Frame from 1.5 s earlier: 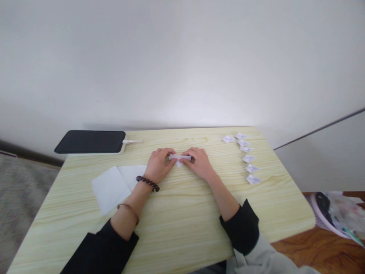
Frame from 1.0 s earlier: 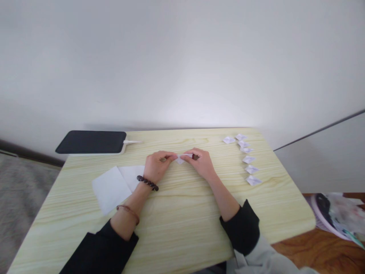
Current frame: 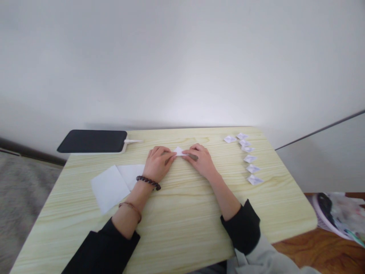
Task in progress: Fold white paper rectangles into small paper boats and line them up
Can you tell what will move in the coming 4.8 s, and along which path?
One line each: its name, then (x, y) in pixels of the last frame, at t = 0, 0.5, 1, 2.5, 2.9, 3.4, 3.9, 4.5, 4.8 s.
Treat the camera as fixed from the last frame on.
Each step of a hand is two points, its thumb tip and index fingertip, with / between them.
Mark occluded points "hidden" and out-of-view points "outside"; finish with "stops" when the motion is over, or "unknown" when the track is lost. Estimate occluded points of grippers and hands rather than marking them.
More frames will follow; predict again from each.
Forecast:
right hand: (183, 156)/(182, 153) (185, 155)/(183, 156) (185, 154)/(181, 153) (184, 155)/(184, 144) stops

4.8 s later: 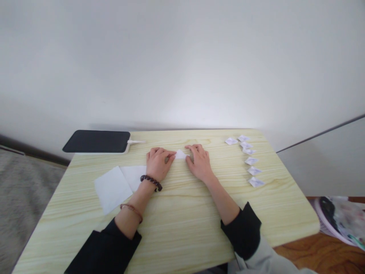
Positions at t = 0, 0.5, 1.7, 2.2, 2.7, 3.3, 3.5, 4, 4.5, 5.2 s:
right hand: (187, 156)/(185, 147) (183, 156)/(185, 147) (187, 155)/(185, 147) (190, 156)/(182, 150) (184, 156)/(183, 149) (184, 156)/(183, 156) (184, 156)/(183, 156) (183, 155)/(183, 157) (181, 157)/(182, 156) (184, 154)/(182, 152)

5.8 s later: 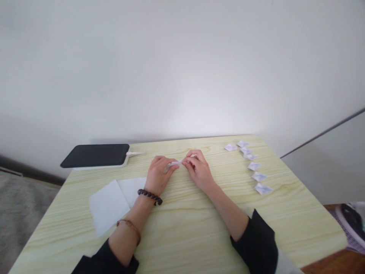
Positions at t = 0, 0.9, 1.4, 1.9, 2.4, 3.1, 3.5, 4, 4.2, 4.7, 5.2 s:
folded white paper piece: (178, 163) (179, 161) (178, 161) (175, 165) (172, 165) stops
right hand: (184, 162)/(182, 165) (187, 160)/(185, 161) (185, 161)/(184, 155) (181, 165)/(181, 158) (181, 166)/(180, 167) (183, 167)/(180, 168) (182, 166)/(181, 173) (180, 168)/(179, 173) (180, 169)/(179, 174) (181, 170)/(180, 174) (183, 168)/(181, 172)

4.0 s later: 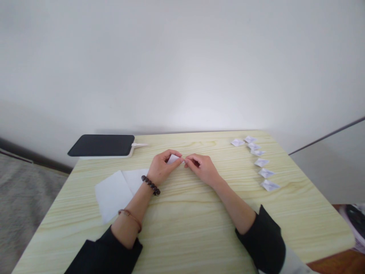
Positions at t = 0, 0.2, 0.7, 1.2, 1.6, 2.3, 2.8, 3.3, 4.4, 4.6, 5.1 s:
folded white paper piece: (175, 159) (175, 159) (175, 159) (176, 158) (185, 153) (184, 153) (184, 154) (184, 150) stops
left hand: (183, 159)/(181, 158) (183, 159)/(181, 158) (184, 160)/(181, 158) (183, 159)/(180, 153) (180, 155)/(178, 152) (179, 153)/(177, 151) (180, 156)/(178, 156) (179, 153)/(177, 155) (178, 151)/(178, 154) (180, 153)/(178, 154) (178, 150)/(181, 156)
right hand: (185, 161)/(184, 166) (185, 161)/(184, 166) (186, 163)/(185, 167) (188, 160)/(186, 164) (190, 156)/(189, 156) (188, 157)/(189, 157) (189, 156)/(188, 155) (191, 153)/(187, 151) stops

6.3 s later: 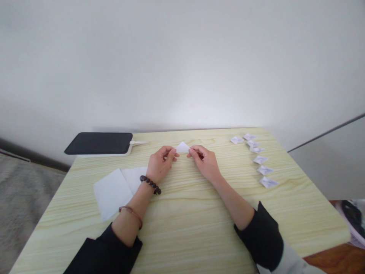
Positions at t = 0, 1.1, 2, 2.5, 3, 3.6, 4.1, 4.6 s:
left hand: (178, 150)/(176, 153) (179, 150)/(179, 152) (180, 151)/(181, 156) (179, 151)/(181, 157) (180, 146)/(179, 145) (175, 144)/(175, 143) (177, 147)/(174, 144) (177, 149)/(174, 146)
right hand: (190, 150)/(188, 151) (192, 149)/(188, 155) (191, 150)/(188, 150) (189, 152)/(186, 153) (188, 147)/(187, 150) (186, 142)/(185, 144) (186, 143)/(185, 144) (186, 144)/(186, 149)

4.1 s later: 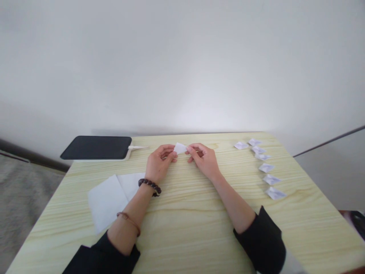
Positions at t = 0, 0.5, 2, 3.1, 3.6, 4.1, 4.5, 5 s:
folded white paper piece: (180, 148) (181, 150) (183, 151) (183, 153) (183, 153) (188, 151) (188, 153) (186, 154)
left hand: (178, 153)/(176, 148) (178, 154)/(175, 151) (184, 157)/(181, 148) (182, 159)/(182, 147) (179, 159)/(182, 146) (184, 161)/(187, 148) (184, 161)/(187, 149) (180, 158)/(185, 151)
right hand: (188, 148)/(186, 149) (188, 150)/(188, 155) (186, 156)/(185, 156) (186, 157)/(186, 161) (186, 156)/(186, 158) (188, 153)/(188, 155) stops

